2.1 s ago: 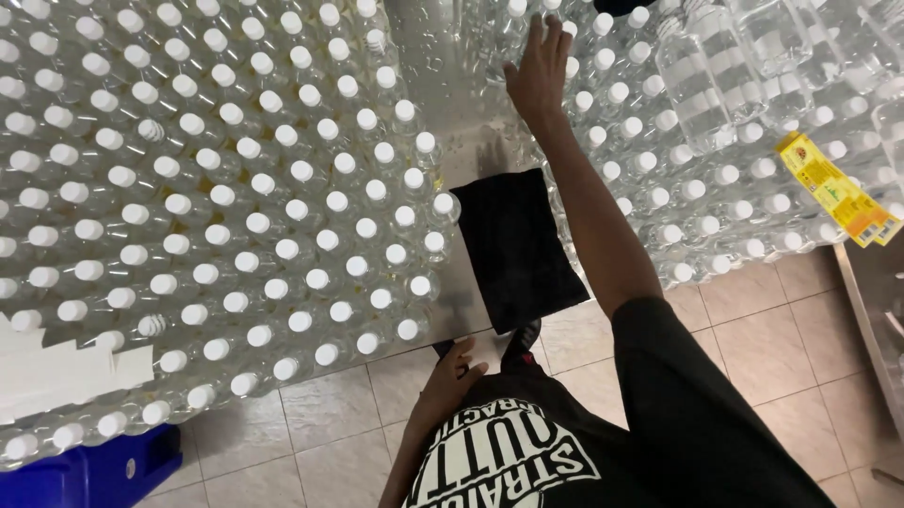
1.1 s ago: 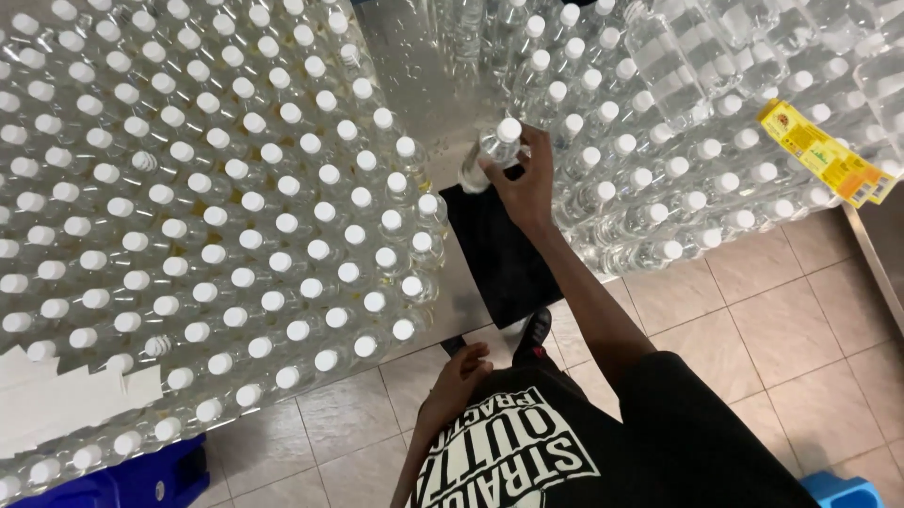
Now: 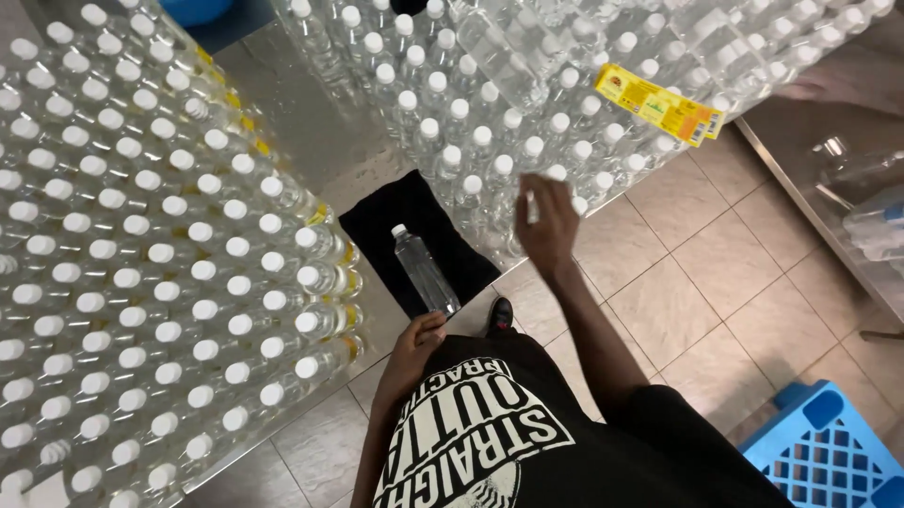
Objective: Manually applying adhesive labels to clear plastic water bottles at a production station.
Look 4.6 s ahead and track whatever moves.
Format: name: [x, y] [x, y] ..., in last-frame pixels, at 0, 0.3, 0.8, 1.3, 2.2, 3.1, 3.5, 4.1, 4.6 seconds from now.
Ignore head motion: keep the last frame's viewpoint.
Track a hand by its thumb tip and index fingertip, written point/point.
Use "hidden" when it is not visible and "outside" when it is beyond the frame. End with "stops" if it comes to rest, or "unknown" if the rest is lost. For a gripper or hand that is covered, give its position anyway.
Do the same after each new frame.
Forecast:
yellow adhesive label: [657, 106] [654, 101] [656, 97] [513, 214] [450, 250] [467, 234] [437, 263] [451, 249] [422, 279]
white label backing strip: hidden hidden hidden hidden [485, 237] hidden hidden [76, 463] outside
left hand: [443, 332]/[441, 312] [477, 307]/[475, 289] [512, 270]/[511, 249] [486, 207]/[470, 188] [408, 244]/[413, 240] [450, 284]/[422, 238] [416, 276]/[427, 255] outside outside
right hand: [523, 191]/[516, 179] [644, 121]/[638, 99] [662, 103]/[656, 102] [532, 217]/[534, 192] [488, 243]/[488, 239] [484, 233]/[483, 231] [438, 280]/[434, 272] [473, 242]/[468, 238] [433, 277]/[420, 266]

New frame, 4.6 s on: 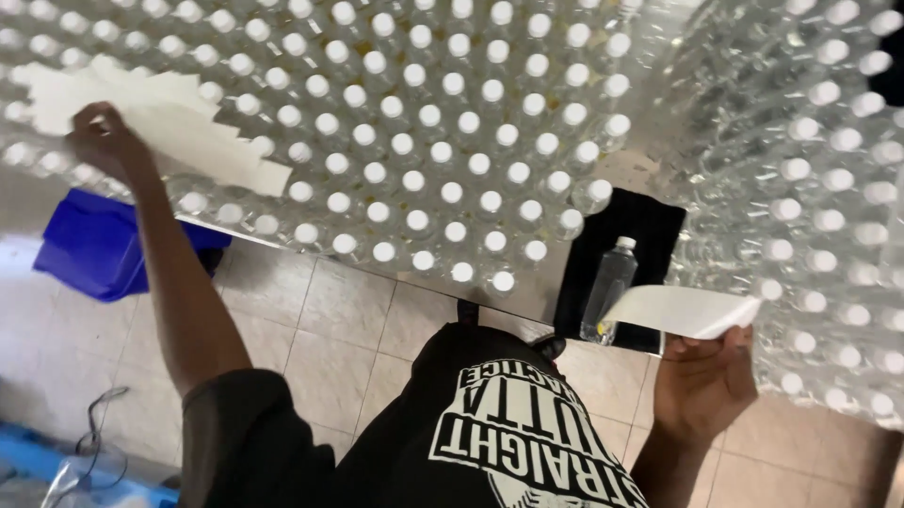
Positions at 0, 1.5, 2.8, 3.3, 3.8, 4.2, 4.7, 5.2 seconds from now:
clear plastic bottle with white cap: [609, 289] [609, 289] [609, 289] [609, 289] [635, 276] [632, 288] [626, 277] [622, 280]
yellow adhesive label: [681, 310] [637, 303] [608, 310] [601, 306] [626, 304] [661, 333] [666, 316] [644, 334]
left hand: [100, 104]/[96, 102] [623, 297]/[611, 288] [605, 304]/[586, 307] [602, 302]/[585, 303] [607, 298]/[591, 288] [660, 275]/[640, 241] [667, 267]/[628, 238] [666, 286]/[641, 248]
right hand: [733, 333]/[734, 315] [667, 314]/[659, 317] [630, 319]/[626, 318] [619, 314]/[622, 313] [645, 309]/[651, 307] [646, 348]/[683, 305] [625, 332]/[673, 304] [642, 324]/[664, 287]

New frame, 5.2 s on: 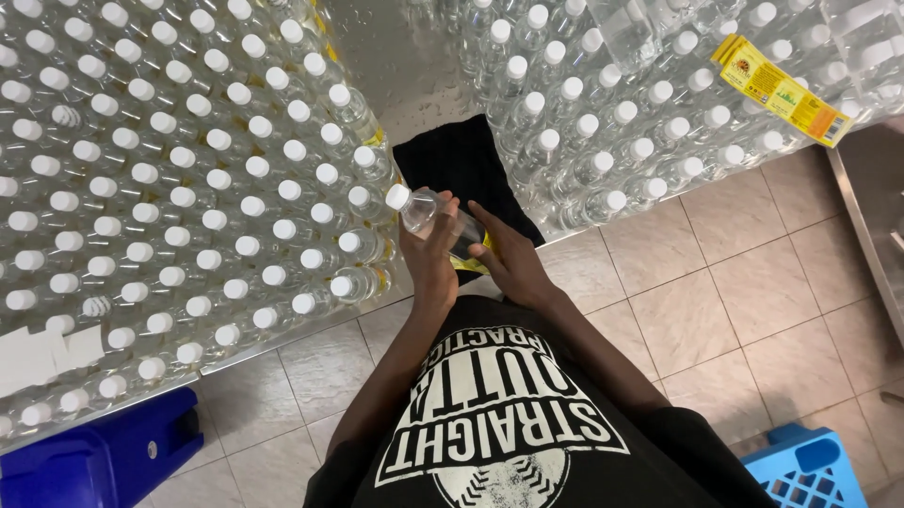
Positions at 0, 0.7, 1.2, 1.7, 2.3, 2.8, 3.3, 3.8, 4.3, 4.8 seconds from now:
clear plastic bottle with white cap: [438, 222] [497, 219] [545, 209] [508, 242] [482, 266] [405, 234] stops
clear plastic bottle with white cap: hidden hidden hidden hidden hidden hidden hidden hidden [431, 58] [467, 213]
yellow adhesive label: [476, 254] [440, 229] [485, 189] [473, 250] [447, 281] hidden hidden hidden hidden hidden
left hand: [454, 207]/[425, 188] [529, 240]/[483, 177] [514, 247]/[494, 206] [489, 260]/[473, 224] [479, 306]/[447, 267] [446, 310]/[429, 293] [440, 304]/[432, 292] [403, 348]/[406, 338] [396, 342]/[403, 327] [423, 335]/[427, 328]
right hand: [468, 248]/[472, 204] [494, 249]/[517, 198] [522, 219]/[569, 186] [482, 278]/[506, 218] [468, 297]/[473, 241] [398, 247]/[399, 206] [409, 144]/[420, 104] outside [419, 61]/outside [441, 183]/[461, 157]

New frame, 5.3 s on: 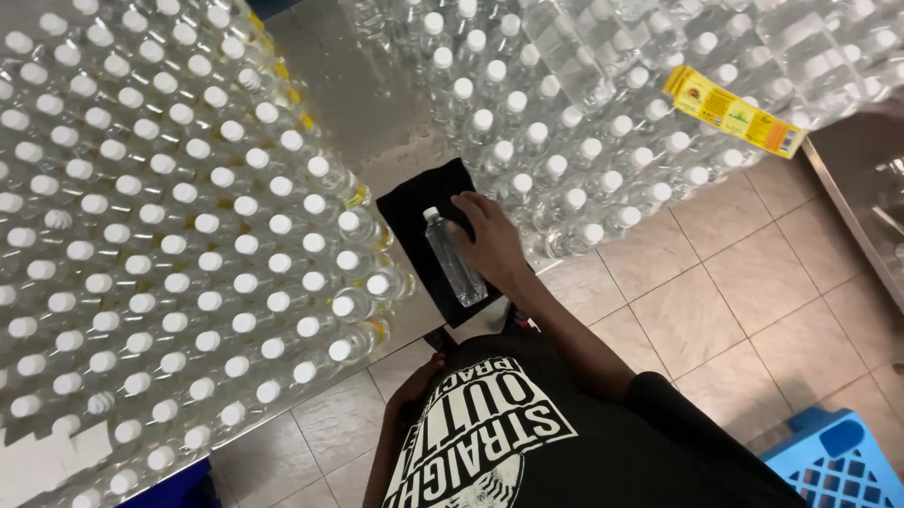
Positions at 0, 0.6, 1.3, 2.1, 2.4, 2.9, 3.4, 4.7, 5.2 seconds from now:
yellow adhesive label: [737, 114] [733, 111] [532, 257] [520, 294] [511, 277] [475, 263] [529, 261] [468, 255] [459, 264]
white label backing strip: hidden hidden hidden hidden [526, 269] [519, 281] [512, 293] [242, 335] [28, 471]
left hand: [448, 359]/[454, 362] [483, 348]/[484, 347] [512, 263]/[501, 240] [505, 278]/[502, 271] [494, 276]/[492, 271] [457, 257]/[455, 251] [488, 270]/[484, 252] [110, 406]/[134, 362] outside
right hand: [455, 224]/[458, 196] [720, 126]/[713, 114] [563, 258]/[552, 238] [513, 280]/[513, 263] [535, 262]/[532, 261] [559, 276]/[549, 262] [561, 259]/[556, 255] [520, 259]/[517, 240] [489, 264]/[486, 252]

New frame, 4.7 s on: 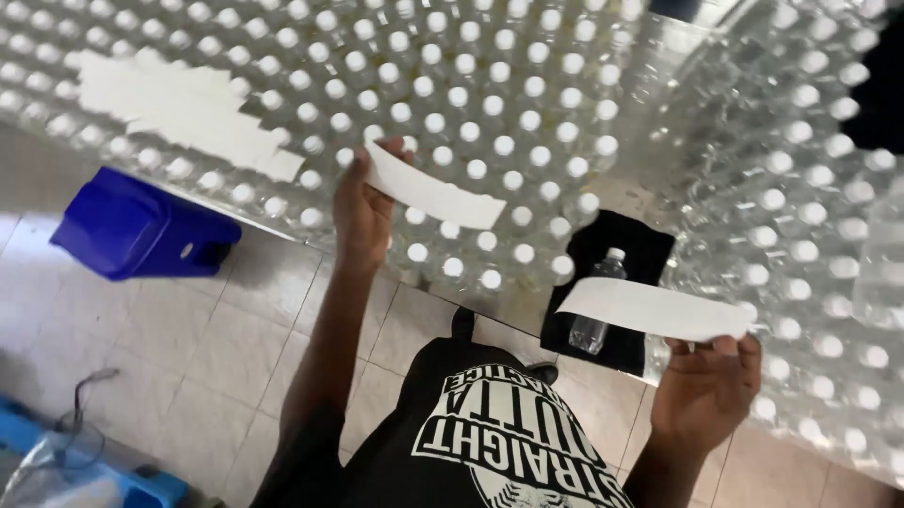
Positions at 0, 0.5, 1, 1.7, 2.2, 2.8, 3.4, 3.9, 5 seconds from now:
clear plastic bottle with white cap: [597, 301] [597, 301] [597, 301] [597, 301] [597, 301] [597, 301] [597, 301] [597, 301] [617, 298]
yellow adhesive label: [657, 308] [636, 301] [661, 314] [673, 339] [635, 310] [596, 329] [591, 323] [591, 324] [600, 326]
white label backing strip: [431, 193] [204, 129] [226, 145] stops
left hand: [361, 154]/[389, 142] [169, 96]/[162, 75] unknown
right hand: [724, 353]/[743, 339] [684, 331]/[694, 321] [689, 344]/[690, 333] [652, 342]/[658, 323] [637, 356]/[623, 343] [615, 333]/[616, 339] [610, 328]/[613, 329] [610, 330]/[612, 330] [627, 328]/[626, 321]

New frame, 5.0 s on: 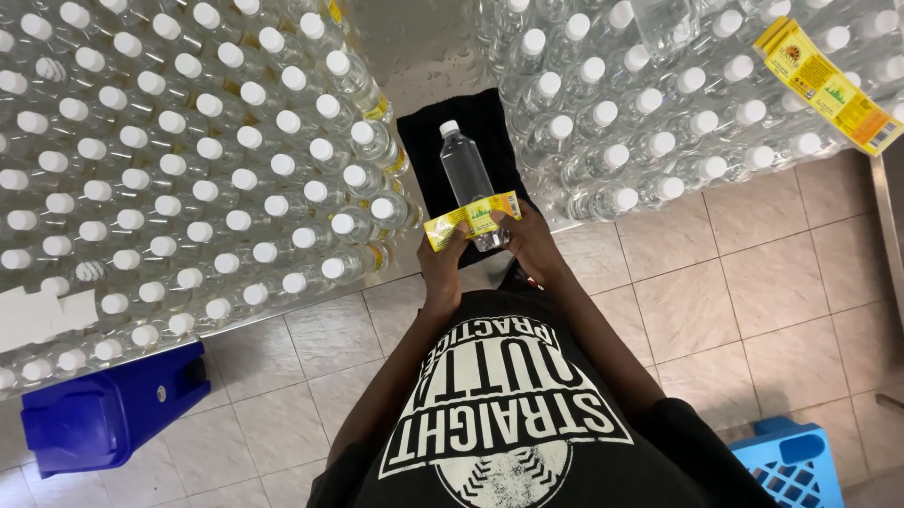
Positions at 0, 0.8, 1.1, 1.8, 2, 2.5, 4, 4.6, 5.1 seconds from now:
clear plastic bottle with white cap: [470, 185] [448, 202] [446, 193] [460, 209] [473, 212] [603, 189] [421, 268] [382, 254] [382, 254]
yellow adhesive label: [473, 220] [498, 215] [503, 201] [505, 235] [510, 240] [526, 183] hidden hidden hidden
left hand: [468, 222]/[456, 221] [442, 168]/[405, 150] [447, 165]/[405, 149] [481, 204]/[437, 163] [507, 214]/[459, 159] [553, 251]/[529, 197] [436, 291]/[433, 278] [403, 266]/[408, 254] [392, 288]/[409, 275]
right hand: [490, 209]/[495, 197] [537, 208]/[540, 176] [486, 255]/[502, 208] [488, 256]/[493, 195] [514, 255]/[515, 204] [557, 215]/[600, 185] [417, 283]/[421, 243] [415, 263]/[423, 231] [411, 20]/outside

